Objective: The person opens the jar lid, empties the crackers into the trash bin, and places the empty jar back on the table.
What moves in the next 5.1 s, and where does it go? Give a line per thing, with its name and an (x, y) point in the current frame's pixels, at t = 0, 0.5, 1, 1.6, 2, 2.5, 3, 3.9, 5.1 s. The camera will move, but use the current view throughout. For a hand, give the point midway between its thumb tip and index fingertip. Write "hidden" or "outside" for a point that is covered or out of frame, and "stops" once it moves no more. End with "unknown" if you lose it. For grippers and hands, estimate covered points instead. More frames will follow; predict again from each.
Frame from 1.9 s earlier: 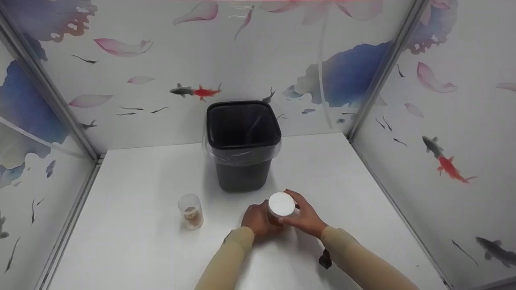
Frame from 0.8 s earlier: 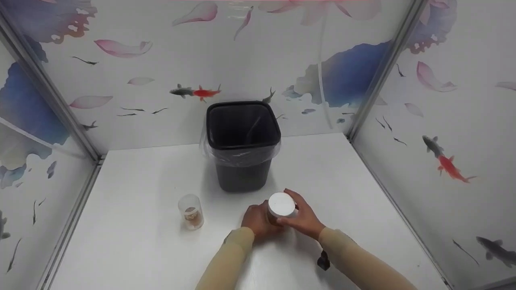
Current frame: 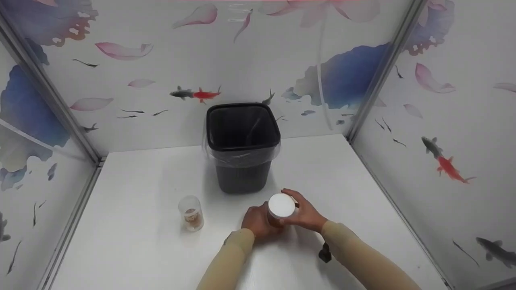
white round jar lid: (281, 205) (281, 204) (281, 204) (281, 204) (282, 203) (289, 194) (310, 185) (309, 192) (311, 203)
right hand: (285, 206) (284, 206) (284, 206) (284, 206) (284, 203) (291, 196) (311, 187) (312, 195) (314, 204)

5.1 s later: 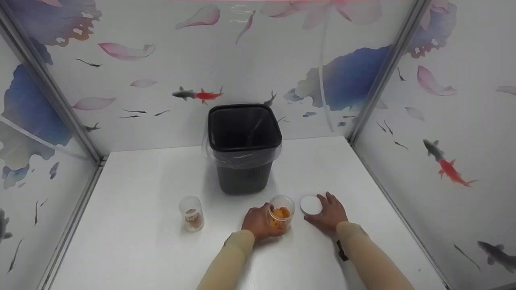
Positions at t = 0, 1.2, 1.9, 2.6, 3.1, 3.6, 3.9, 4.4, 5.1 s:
clear plastic jar: (281, 214) (281, 215) (265, 210) (199, 135) (201, 122) (202, 122) (209, 122) stops
bunch of orange crackers: (280, 217) (280, 217) (266, 211) (197, 138) (196, 129) (200, 129) (214, 131) (224, 136) hidden
left hand: (282, 220) (282, 220) (271, 214) (204, 141) (198, 123) (203, 119) (208, 116) stops

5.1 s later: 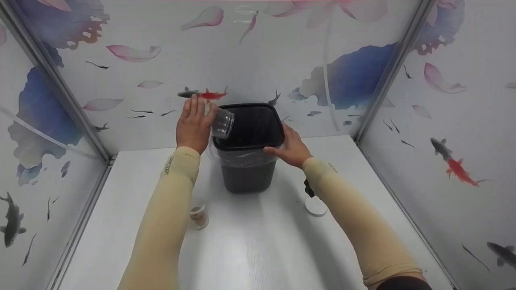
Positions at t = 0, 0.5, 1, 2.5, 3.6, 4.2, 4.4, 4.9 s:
clear plastic jar: (215, 121) (216, 130) (257, 217) (287, 212) stops
left hand: (212, 115) (220, 130) (263, 215) (289, 217) (245, 223) (186, 220) (195, 218) (203, 213)

